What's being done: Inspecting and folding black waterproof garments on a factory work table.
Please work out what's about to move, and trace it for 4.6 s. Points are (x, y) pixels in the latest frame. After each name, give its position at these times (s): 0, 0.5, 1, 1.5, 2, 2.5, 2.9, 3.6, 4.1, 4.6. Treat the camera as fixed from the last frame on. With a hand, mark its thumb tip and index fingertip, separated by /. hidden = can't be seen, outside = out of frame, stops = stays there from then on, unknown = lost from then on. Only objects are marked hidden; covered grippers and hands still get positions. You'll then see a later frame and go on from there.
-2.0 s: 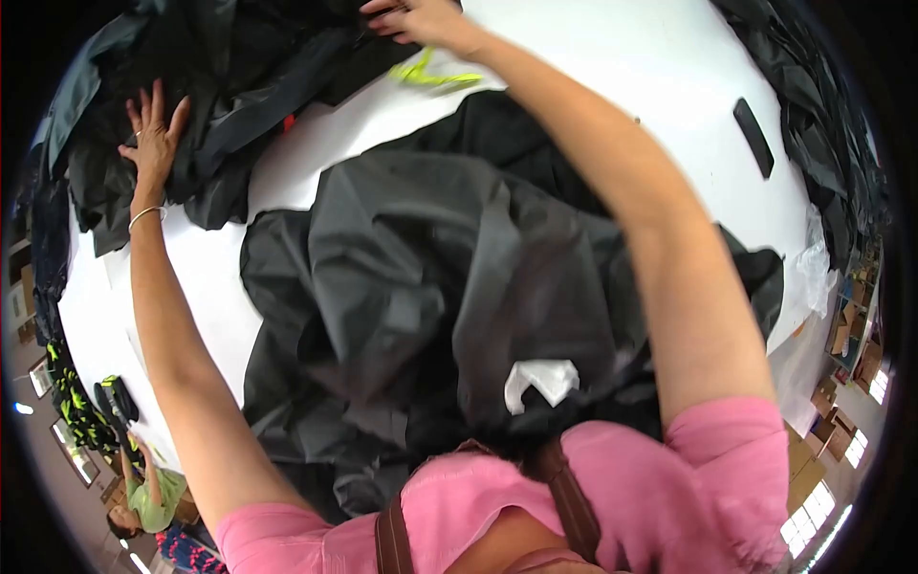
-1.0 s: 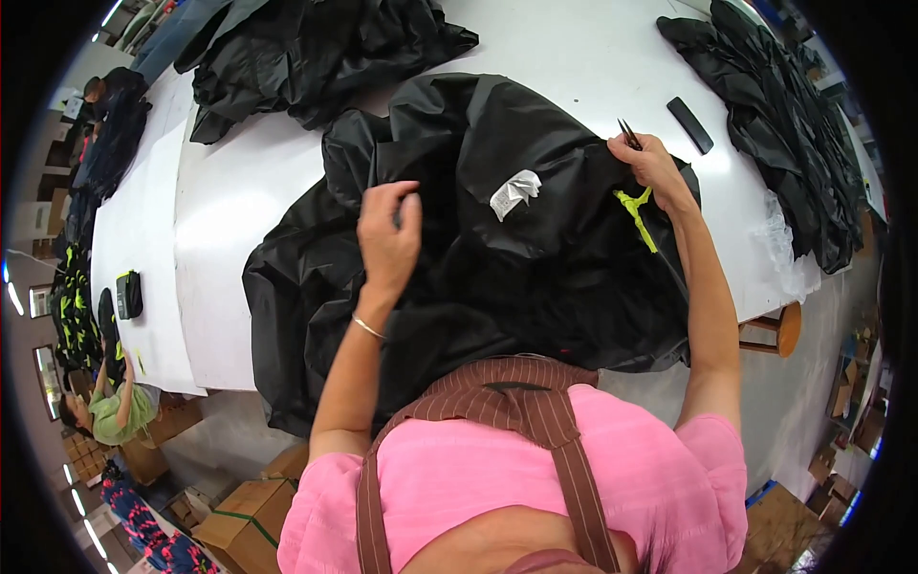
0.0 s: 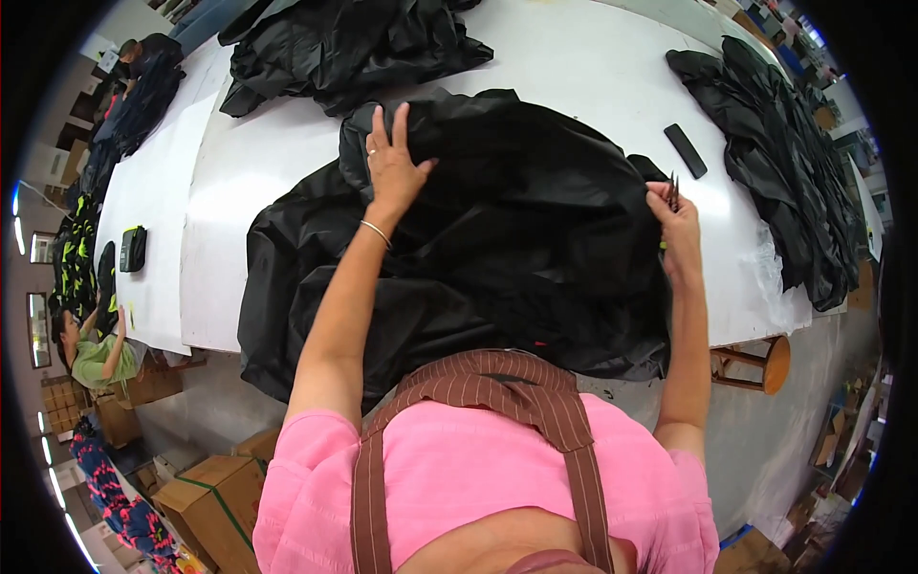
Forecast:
black waterproof garment with white label: (466, 237) (497, 214) (460, 256) (468, 257) (481, 258) (473, 261) (465, 262) (450, 261) stops
thread snips with neon yellow ribbon: (673, 195) (801, 148) (623, 316) (603, 347) (598, 350) (536, 285) (501, 280) (525, 309) (517, 282) (518, 319)
left hand: (432, 161)/(405, 108) (315, 85)/(293, 69) (354, 330)/(363, 301) (474, 300)/(481, 285) (498, 278)/(490, 275) (482, 269)/(481, 276) (481, 268)/(482, 273) (320, 255)/(320, 248) (342, 258)/(345, 250) (479, 334)/(490, 352)
right hand: (646, 194)/(641, 189) (777, 132)/(767, 124) (621, 317)/(618, 311) (607, 347)/(600, 340) (601, 350)/(595, 345) (532, 296)/(532, 268) (504, 286)/(498, 270) (515, 323)/(517, 295) (511, 289)/(512, 270) (509, 334)/(510, 313)

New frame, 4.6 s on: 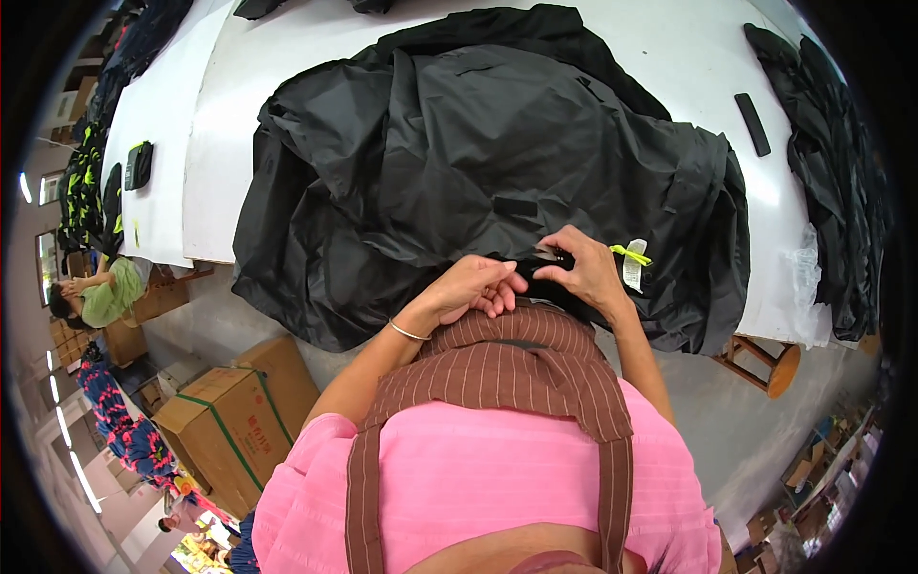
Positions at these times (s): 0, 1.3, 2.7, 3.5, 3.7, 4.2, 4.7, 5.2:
black waterproof garment with white label: (491, 178) (490, 180) (494, 173) (497, 166) (499, 165) (530, 183) (523, 187) (534, 189)
thread snips with neon yellow ribbon: (555, 257) (569, 213) hidden (641, 81) (644, 86) (638, 293) (701, 228) (689, 229)
left hand: (510, 267)/(519, 289) (508, 211)/(529, 213) (467, 112)/(486, 58) (432, 102)/(417, 58) (399, 83)/(351, 40) (270, 155)/(268, 140) (296, 275)/(300, 246) (642, 183)/(624, 186)
right hand: (543, 272)/(548, 248) (567, 219)/(572, 205) (601, 102)/(588, 112) (616, 83)/(623, 94) (617, 90)/(616, 97) (609, 312)/(605, 296) (685, 217)/(693, 209) (678, 222)/(686, 210)

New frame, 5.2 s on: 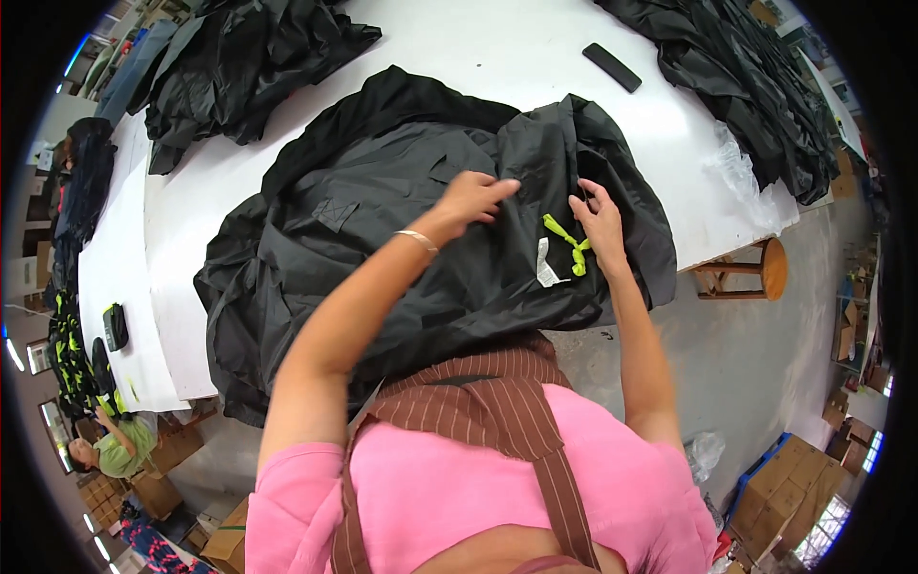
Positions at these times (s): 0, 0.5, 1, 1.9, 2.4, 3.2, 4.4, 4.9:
black waterproof garment with white label: (430, 237) (443, 231) (422, 232) (370, 261) (344, 285) (316, 286) (319, 313) (310, 322)
thread snips with neon yellow ribbon: (587, 199) (549, 187) (566, 174) (511, 175) (347, 229) (395, 240) (312, 290) (270, 324)
left hand: (513, 185)/(504, 195) (526, 196)/(526, 190) (542, 232)/(534, 230) (343, 287)/(322, 263) (353, 295)/(344, 281) (232, 436)/(234, 447) (282, 338)/(277, 330) (270, 341)/(275, 332)
right hand: (571, 200)/(577, 184) (550, 192)/(556, 182) (553, 175)/(557, 163) (500, 177)/(495, 167) (346, 241)/(334, 226) (388, 259)/(368, 254) (316, 302)/(301, 290) (277, 327)/(263, 322)

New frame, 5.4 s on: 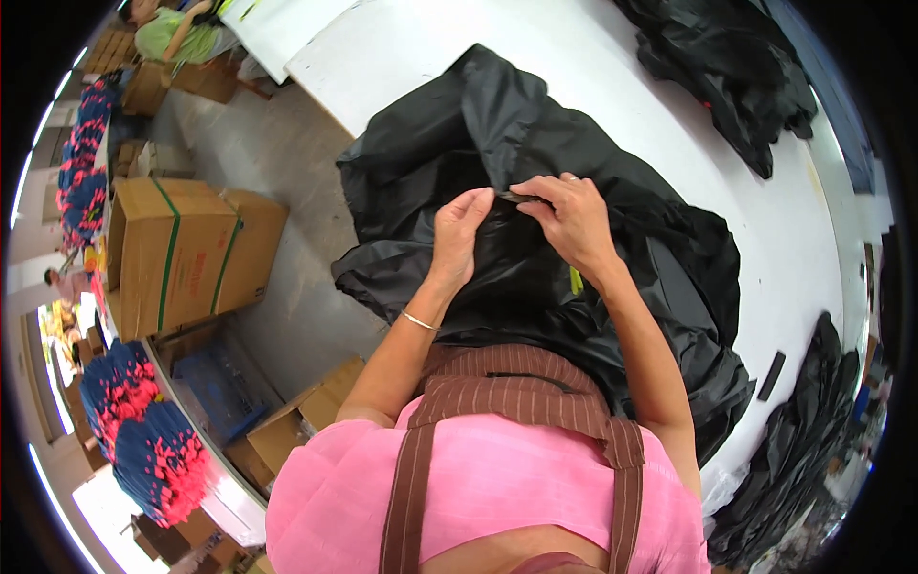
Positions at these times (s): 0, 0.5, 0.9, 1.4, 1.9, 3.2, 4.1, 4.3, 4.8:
black waterproof garment with white label: (538, 237) (583, 266) (633, 287) (607, 281) (619, 276) (618, 280) (639, 292) (640, 294) (650, 298)
thread snips with neon yellow ribbon: (519, 198) (627, 239) (658, 302) (645, 304) (665, 271) (673, 286) (711, 313) (710, 311) (718, 316)
left hand: (484, 195)/(494, 191) (440, 172)/(437, 165) (650, 212)/(657, 208) (641, 238)/(639, 229) (656, 246)/(651, 249) (637, 275)/(670, 260) (686, 283)/(689, 282) (691, 276)/(689, 283) (700, 316)/(697, 315)
right hand: (523, 206)/(520, 194) (626, 249)/(632, 229) (652, 300)/(662, 289) (643, 303)/(648, 293) (659, 269)/(672, 269) (660, 287)/(668, 267) (702, 304)/(701, 305) (702, 302)/(699, 304) (709, 305)/(706, 302)

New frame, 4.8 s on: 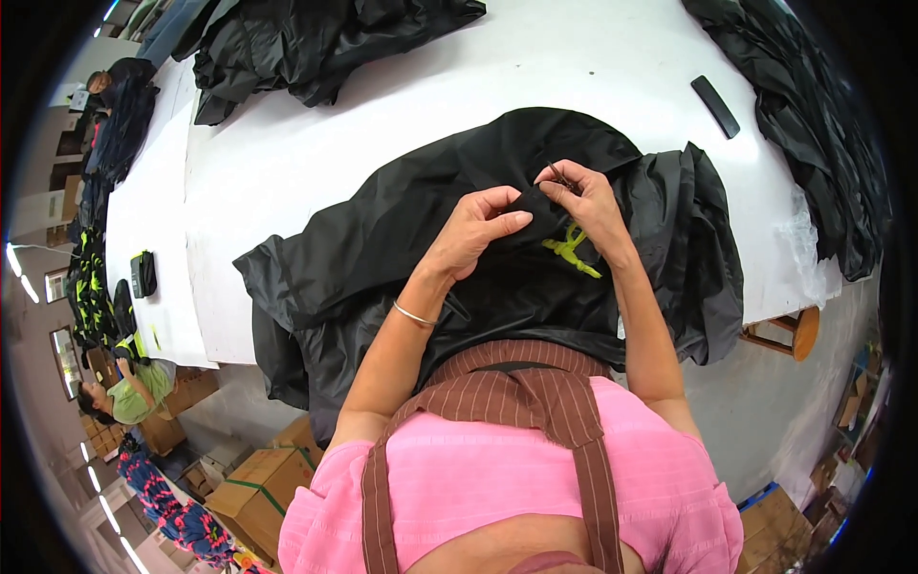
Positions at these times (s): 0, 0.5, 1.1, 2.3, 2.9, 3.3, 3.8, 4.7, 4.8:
black waterproof garment with white label: (488, 255) (490, 266) (506, 279) (517, 282) (515, 280) (518, 274) stops
thread snips with neon yellow ribbon: (564, 179) (612, 206) (613, 261) (619, 270) (616, 267) (620, 263) (611, 298) (601, 307) (600, 304)
left hand: (531, 217)/(532, 218) (551, 244)/(564, 232) (575, 270)/(585, 257) (577, 271)/(589, 261) (578, 275)/(586, 269) (574, 277)/(578, 265) (584, 267)/(577, 272) (552, 254)/(553, 270) (553, 252)/(554, 266)
right hand: (541, 187)/(540, 185) (584, 206)/(589, 202) (605, 259)/(611, 249) (614, 277)/(622, 257) (610, 273)/(614, 254) (603, 269)/(611, 260) (603, 290)/(603, 280) (598, 302)/(595, 290) (589, 304)/(592, 289)

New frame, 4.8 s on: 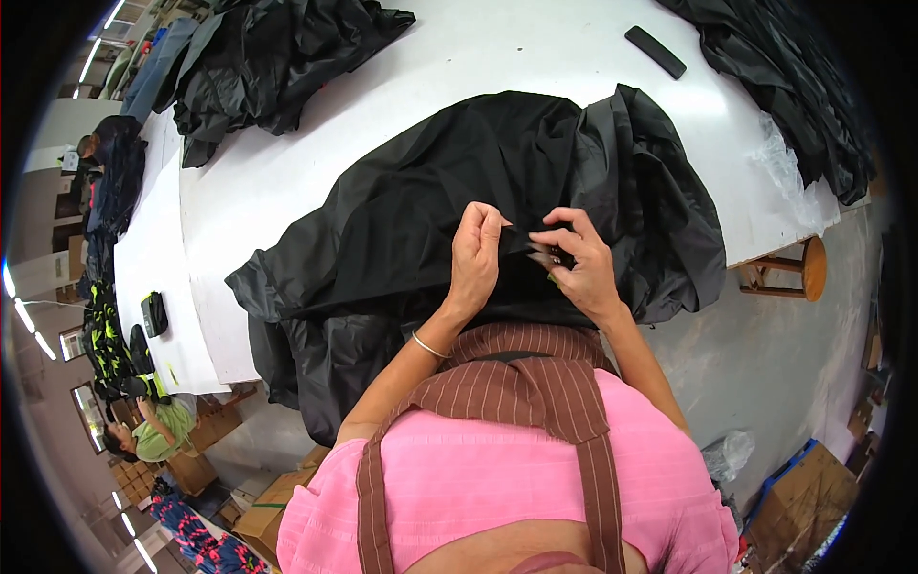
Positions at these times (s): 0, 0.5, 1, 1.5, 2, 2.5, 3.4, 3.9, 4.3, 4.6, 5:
black waterproof garment with white label: (473, 241) (472, 242) (472, 243) (469, 245) (469, 245) (482, 238) (488, 234) (503, 202) (475, 214) (487, 235) (482, 231)
thread snips with neon yellow ribbon: (552, 254) (536, 237) (525, 227) (557, 229) (530, 229) (592, 176) (676, 217) (737, 27) (719, 221) (661, 293) (687, 245)
left hand: (492, 212)/(499, 226) (482, 203)/(494, 216) (482, 205)/(491, 216) (473, 204)/(484, 217) (477, 206)/(488, 219) (521, 261)/(510, 221) (517, 187)/(510, 153) (428, 100)/(408, 114) (433, 194)/(426, 174) (507, 214)/(506, 186) (599, 260)/(608, 225)
right hand: (544, 257)/(539, 239) (542, 246)/(534, 220) (531, 241)/(519, 228) (552, 232)/(549, 202) (533, 236)/(524, 219) (565, 188)/(588, 147) (646, 216)/(648, 195) (683, 20)/(693, 9) (693, 215)/(692, 204) (648, 288)/(644, 282) (662, 228)/(661, 221)

